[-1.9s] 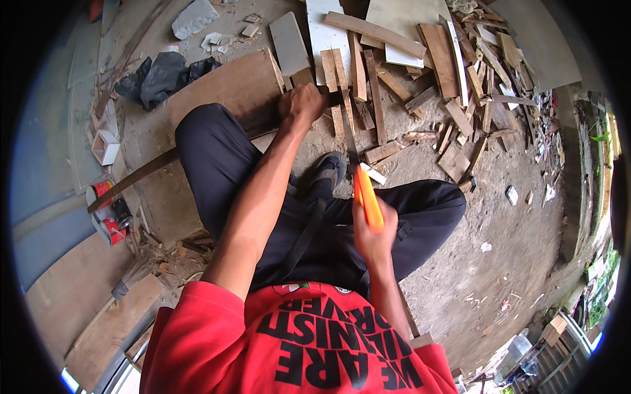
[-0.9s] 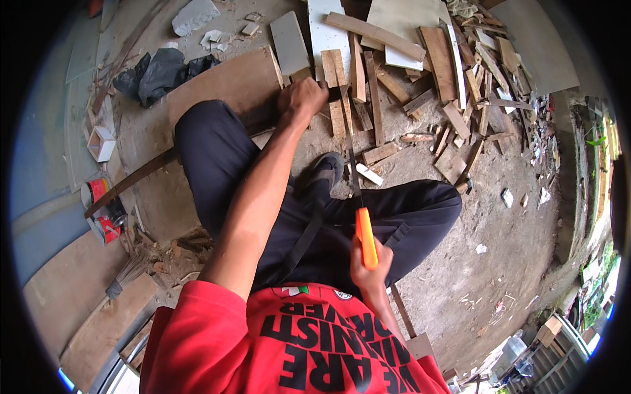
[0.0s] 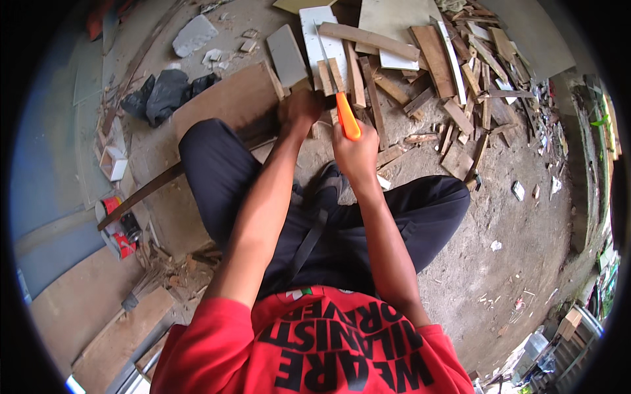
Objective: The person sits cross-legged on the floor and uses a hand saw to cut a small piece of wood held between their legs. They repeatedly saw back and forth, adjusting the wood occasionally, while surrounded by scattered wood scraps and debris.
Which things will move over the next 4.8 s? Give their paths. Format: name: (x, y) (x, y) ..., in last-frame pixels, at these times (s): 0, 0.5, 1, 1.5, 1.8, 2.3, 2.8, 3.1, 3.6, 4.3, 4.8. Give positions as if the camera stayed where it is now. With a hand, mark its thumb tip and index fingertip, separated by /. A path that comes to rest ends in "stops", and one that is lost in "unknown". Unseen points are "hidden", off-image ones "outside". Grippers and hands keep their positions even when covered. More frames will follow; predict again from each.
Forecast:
hand saw with orange handle: (339, 93) (358, 199) (355, 193) (331, 115) (362, 196) (360, 194) (333, 129) (356, 186) (359, 190) (372, 205) (353, 173)
long dark wooden strip: (174, 171) (173, 179) (172, 181) (173, 182) (172, 186) (171, 183) (170, 183) (172, 182) (175, 183) (179, 181) (180, 187)
left hand: (324, 95)/(314, 106) (312, 97)/(304, 107) (311, 98)/(304, 109) (311, 87)/(301, 99) (309, 90)/(298, 104) (310, 94)/(300, 108) (307, 96)/(301, 108) (308, 94)/(301, 105) (314, 93)/(307, 108) (319, 87)/(309, 102) (307, 92)/(300, 104)
right hand: (338, 124)/(342, 136) (361, 248)/(363, 250) (355, 241)/(359, 242) (330, 155)/(338, 161) (363, 241)/(366, 242) (362, 241)/(364, 239) (332, 166)/(337, 169) (359, 227)/(362, 232) (365, 239)/(365, 246) (380, 254)/(379, 259) (361, 218)/(363, 225)

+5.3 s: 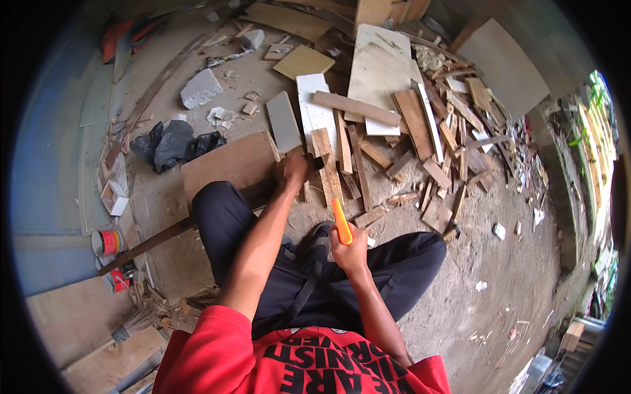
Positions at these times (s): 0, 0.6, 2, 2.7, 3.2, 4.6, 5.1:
hand saw with orange handle: (333, 197) (324, 172) (322, 180) (321, 188) (326, 166) (319, 170) (321, 153)
left hand: (307, 157)/(301, 165) (304, 154)/(297, 164) (301, 156)/(293, 169) (302, 156)/(293, 166) (300, 152)/(291, 160) (298, 151)/(286, 158) (296, 160)/(291, 161)
right hand: (333, 230)/(335, 233) (324, 206)/(329, 210) (322, 215)/(329, 219) (317, 225)/(324, 227) (321, 200)/(327, 206) (316, 209)/(321, 211) (314, 195)/(317, 194)

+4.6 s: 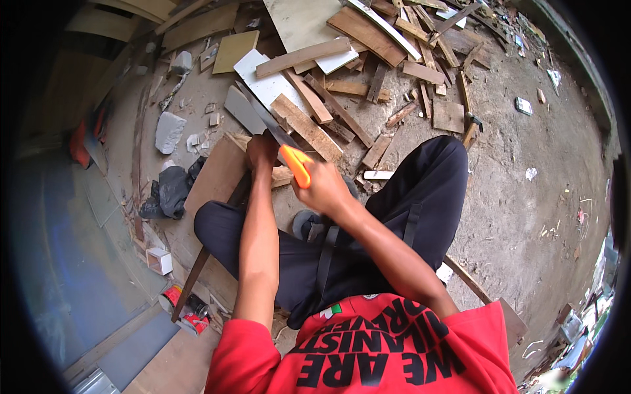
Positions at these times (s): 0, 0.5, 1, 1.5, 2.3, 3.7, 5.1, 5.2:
hand saw with orange handle: (281, 141) (274, 124) (346, 150) (360, 140) (363, 145) (361, 144) (325, 170) (325, 170)
long dark wooden strip: (203, 255) (205, 254) (207, 255) (207, 254) (206, 251) (197, 242) (205, 243) (205, 241)
left hand: (270, 129)/(266, 141) (276, 138)/(272, 141) (265, 127)/(265, 139) (292, 133)/(278, 119) (287, 130)/(277, 120) (288, 131)/(274, 128) (293, 130)/(283, 136) (297, 129)/(285, 134)
right hand: (298, 179)/(306, 177) (291, 166)/(296, 163) (360, 192)/(360, 187) (369, 164)/(372, 177) (370, 169)/(371, 178) (368, 169)/(370, 177) (342, 204)/(349, 205) (342, 206)/(348, 207)

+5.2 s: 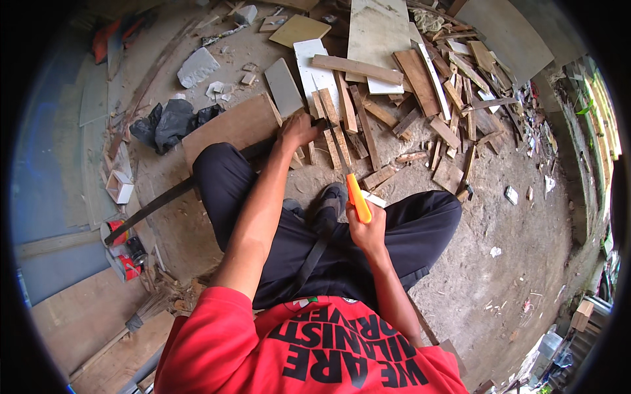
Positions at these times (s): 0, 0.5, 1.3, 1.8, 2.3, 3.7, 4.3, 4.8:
hand saw with orange handle: (346, 167) (347, 183) (350, 180) (347, 175) (338, 141) (340, 160) (343, 164) (333, 122)
left hand: (327, 124)/(310, 124) (326, 124)/(306, 130) (324, 127)/(309, 129) (318, 136)/(309, 131) (317, 134)/(313, 131) (315, 134)/(311, 130) (311, 134)/(309, 133) (315, 136)/(315, 135)
right hand: (349, 205)/(352, 209) (347, 220)/(351, 224) (355, 215)/(359, 223) (352, 211)/(356, 219) (345, 177)/(349, 186) (343, 195)/(345, 196) (348, 201)/(352, 208) (338, 156)/(343, 166)

